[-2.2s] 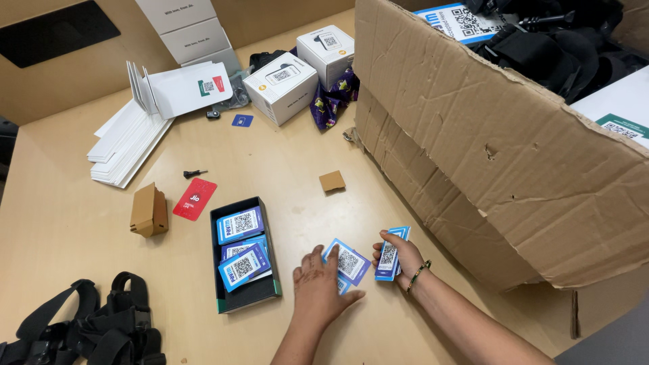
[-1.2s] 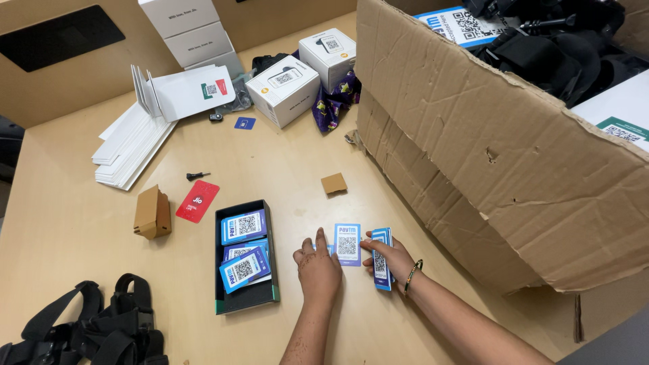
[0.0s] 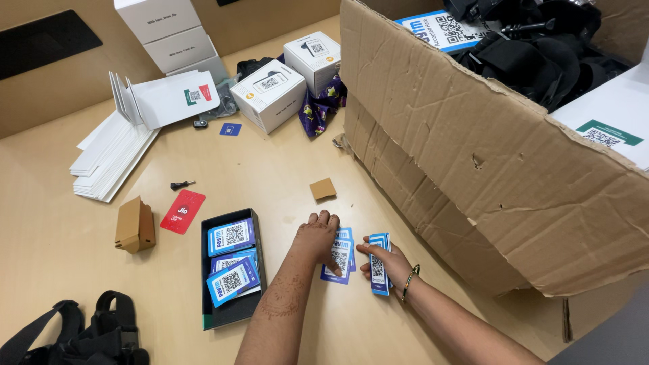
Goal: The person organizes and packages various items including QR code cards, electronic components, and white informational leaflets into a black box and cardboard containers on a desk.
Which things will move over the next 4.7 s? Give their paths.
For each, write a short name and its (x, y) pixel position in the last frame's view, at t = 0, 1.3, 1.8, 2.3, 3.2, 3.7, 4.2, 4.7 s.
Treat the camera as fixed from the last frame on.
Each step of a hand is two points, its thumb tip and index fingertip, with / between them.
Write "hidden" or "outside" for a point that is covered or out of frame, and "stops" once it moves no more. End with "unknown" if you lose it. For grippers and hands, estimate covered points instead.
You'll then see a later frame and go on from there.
stack of blue QR code cards: (379, 264) (372, 273) (368, 260) (348, 263) (218, 250) (229, 247) stops
single blue QR code card: (338, 261) (369, 274) (364, 265) hidden hidden hidden hidden hidden
small cardboard square: (322, 190) (322, 190) (322, 190) (322, 190) (322, 190) (328, 194) (216, 281) (216, 302)
left hand: (334, 278)/(333, 224) (375, 304)/(378, 219) (382, 297)/(368, 208) (350, 295)/(334, 230) (274, 225)/(271, 199) (335, 204)/(328, 185) (248, 280)/(228, 260) (258, 243)/(246, 225)
right hand: (368, 244)/(366, 240) (353, 249)/(337, 249) (364, 245)/(351, 249) (341, 276)/(343, 243) (349, 261)/(344, 255) (345, 267)/(344, 263) stops

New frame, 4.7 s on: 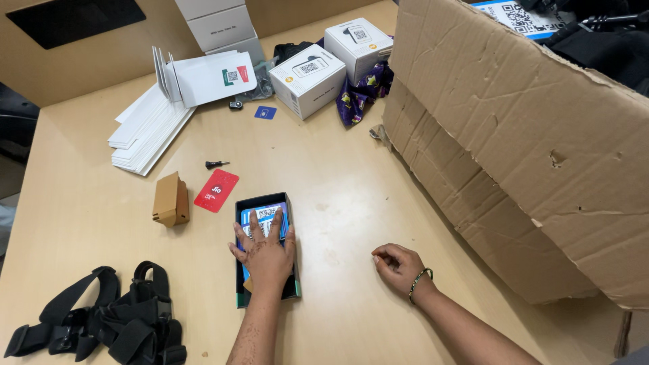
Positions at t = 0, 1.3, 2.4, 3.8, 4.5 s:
stack of blue QR code cards: (265, 227) (400, 182) stops
shallow black box of QR cards: (267, 249) (403, 199) stops
small cardboard square: (249, 285) (397, 230) hidden (408, 225) (408, 225)
black strap harness with camera mount: (142, 322) (142, 322) (351, 262) outside outside
black strap with flat mounting plate: hidden hidden (353, 224) (449, 268) (349, 226)
left hand: (292, 230)/(281, 211) (365, 220)/(344, 201) (345, 230)/(334, 239) (463, 159)/(443, 105) (377, 279)/(343, 229)
right hand: (377, 260)/(376, 256) (389, 248)/(397, 212) (390, 273)/(387, 221) (564, 114)/(548, 98) outside

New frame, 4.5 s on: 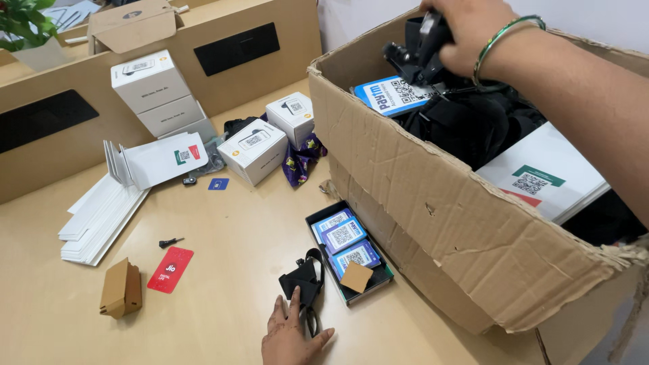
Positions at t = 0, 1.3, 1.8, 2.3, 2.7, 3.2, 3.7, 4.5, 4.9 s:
black strap harness with camera mount: (426, 53) (391, 105) (391, 105) hidden hidden hidden hidden hidden hidden
black strap with flat mounting plate: (303, 284) (345, 224) (417, 71) (413, 91) stops
red Jio card: (170, 270) (170, 270) (170, 270) (170, 270) (170, 270) (180, 245) (216, 199) (212, 195) (212, 195)
small blue SIM card holder: (218, 184) (218, 184) (218, 184) (218, 184) (218, 184) (218, 184) (218, 184) (186, 197) (171, 204)
black thumb screw: (170, 242) (170, 242) (170, 242) (170, 242) (170, 242) (170, 242) (230, 195) (248, 192) (248, 192)
bunch of folded white QR leaflets: (160, 160) (160, 160) (160, 160) (160, 160) (160, 160) (160, 160) (160, 160) (175, 168) (168, 169)
left hand: (332, 334)/(297, 288) (328, 257)/(326, 228) (343, 265)/(342, 248) (297, 310)/(295, 301) (252, 300)/(224, 283) (206, 248)/(169, 235) (228, 199)/(205, 183) (235, 194)/(233, 197) (205, 187)/(175, 184)
right hand: (439, 54)/(427, 23) (359, 263)/(315, 179) (437, 111)/(416, 64) (290, 145)/(293, 117) (280, 339)/(274, 296) (281, 332)/(277, 285) (279, 281)/(283, 244) (284, 282)/(290, 248) (282, 282)/(287, 249)

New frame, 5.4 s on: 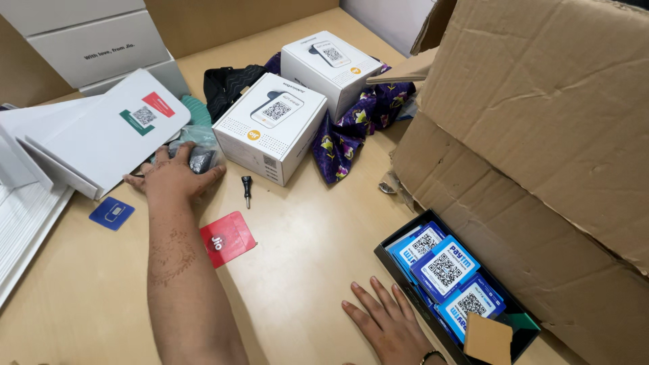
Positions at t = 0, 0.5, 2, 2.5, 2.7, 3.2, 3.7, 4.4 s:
small blue SIM card holder: (112, 213) (112, 213) (112, 213) (352, 340) (354, 333) (351, 337) (357, 347) (359, 361)
black thumb screw: (247, 190) (247, 190) (352, 304) hidden hidden hidden hidden hidden
clear plastic bag with black part: (195, 154) (279, 301) outside outside outside outside outside outside
bunch of folded white QR leaflets: (96, 132) (133, 184) stops
white product box with QR picture: (271, 127) (312, 157) stops
left hand: (225, 173)/(192, 145) (264, 267)/(236, 224) (372, 331)/(372, 311) outside outside/(365, 359) outside/(356, 360) outside outside
right hand: (345, 357)/(346, 301) outside/(357, 297) outside outside outside outside outside outside

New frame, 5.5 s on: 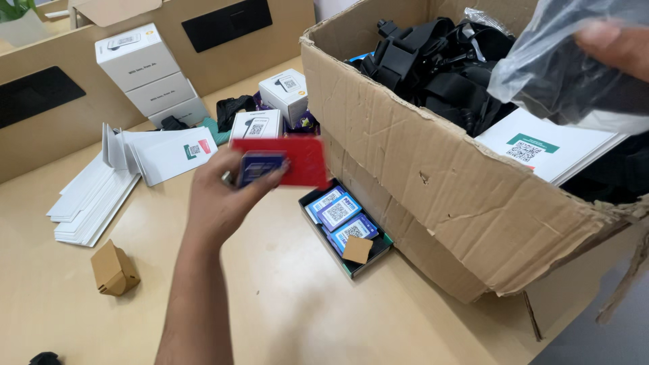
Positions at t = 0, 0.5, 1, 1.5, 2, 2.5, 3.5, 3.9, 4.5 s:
black head strap mount: (44, 359) (44, 359) (44, 359) (44, 359) (44, 359) (44, 359) hidden hidden (232, 254)
red Jio card: (284, 162) (485, 144) hidden hidden hidden hidden hidden hidden hidden
small blue SIM card holder: (261, 169) (472, 144) hidden hidden hidden hidden hidden hidden hidden
clear plastic bag with black part: (568, 71) (418, 102) stops
small brown cardboard box: (115, 269) (115, 269) (115, 269) (118, 261) (145, 244) (259, 252) (475, 96) (496, 116) (496, 116)
left hand: (282, 182)/(267, 178) (489, 117)/(460, 106) (317, 159)/(305, 149) (159, 269)/(120, 253) (169, 257)/(156, 246) (267, 275)/(268, 264) unknown
right hand: (568, 48)/(583, 25) (541, 97)/(543, 58) (399, 92)/(391, 60) (294, 327)/(286, 288) (298, 341)/(291, 291) (291, 285)/(267, 232) (447, 110)/(475, 47) (439, 133)/(446, 75) (316, 314)/(293, 191)

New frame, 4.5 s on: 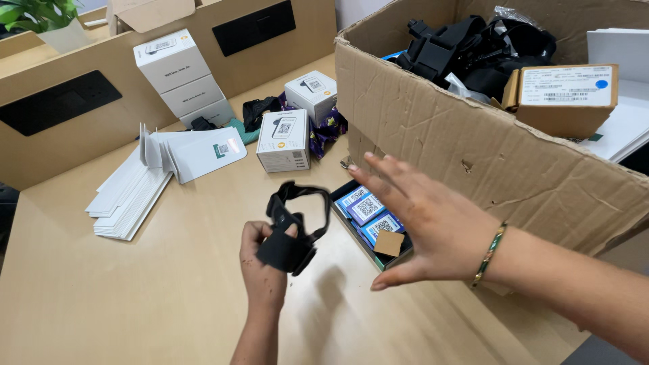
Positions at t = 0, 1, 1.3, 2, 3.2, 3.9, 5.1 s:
bunch of folded white QR leaflets: (198, 152) (198, 152) (198, 152) (198, 152) (248, 198) (286, 271) (302, 281)
single folded white QR leaflet: hidden hidden hidden hidden (268, 218) (314, 283) (386, 234)
left hand: (289, 228)/(275, 240) (386, 234)/(388, 231) (358, 239)/(360, 238) (254, 224)/(204, 218) (231, 220)/(214, 188) (312, 306)/(271, 269) (338, 336)/(304, 266)

